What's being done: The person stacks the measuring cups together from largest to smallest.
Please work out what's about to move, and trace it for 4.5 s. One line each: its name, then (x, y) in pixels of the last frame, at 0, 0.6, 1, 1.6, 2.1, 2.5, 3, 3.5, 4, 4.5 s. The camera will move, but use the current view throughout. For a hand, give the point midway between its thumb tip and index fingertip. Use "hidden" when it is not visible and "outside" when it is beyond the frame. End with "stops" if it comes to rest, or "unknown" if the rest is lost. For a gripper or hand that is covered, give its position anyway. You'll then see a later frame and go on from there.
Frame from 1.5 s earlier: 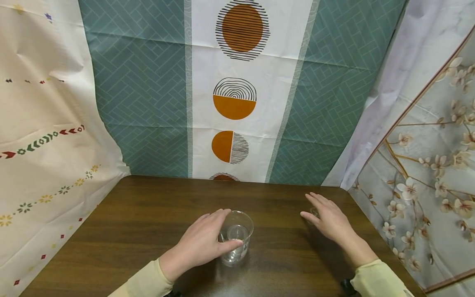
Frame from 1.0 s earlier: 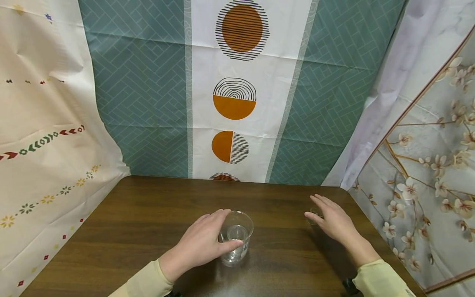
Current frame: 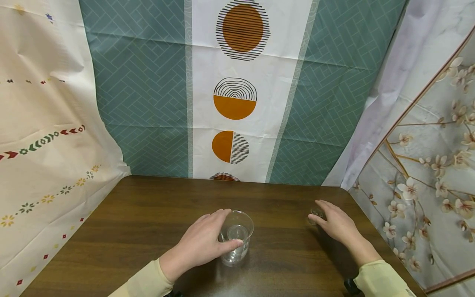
small clear measuring cup: (315, 217) (315, 217) (316, 217) (315, 216) (316, 216) (315, 217) (314, 217) (311, 217) (305, 215) (300, 212)
right hand: (311, 210) (313, 213) (313, 213) (312, 214) (312, 214) (311, 215) (312, 214) (308, 211) (302, 208) (296, 208)

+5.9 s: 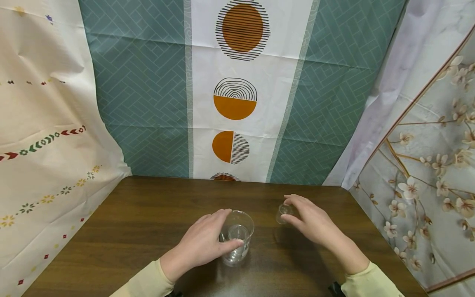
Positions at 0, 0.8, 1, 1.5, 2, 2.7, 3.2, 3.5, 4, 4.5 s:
small clear measuring cup: (285, 214) (278, 216) (275, 216) (269, 216) (266, 215) (262, 214) (256, 213) (251, 215) (247, 218) (245, 219)
right hand: (280, 212) (273, 214) (271, 214) (265, 215) (261, 214) (258, 214) (251, 213) (247, 215) (241, 218) (241, 219)

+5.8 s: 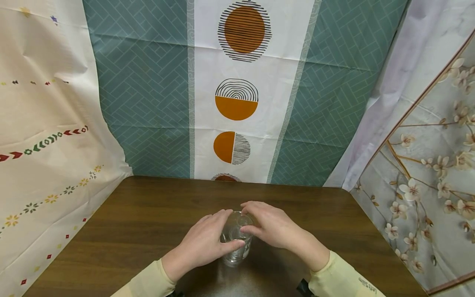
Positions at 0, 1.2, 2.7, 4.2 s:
right hand: (240, 224) (237, 227) (238, 232) (239, 235)

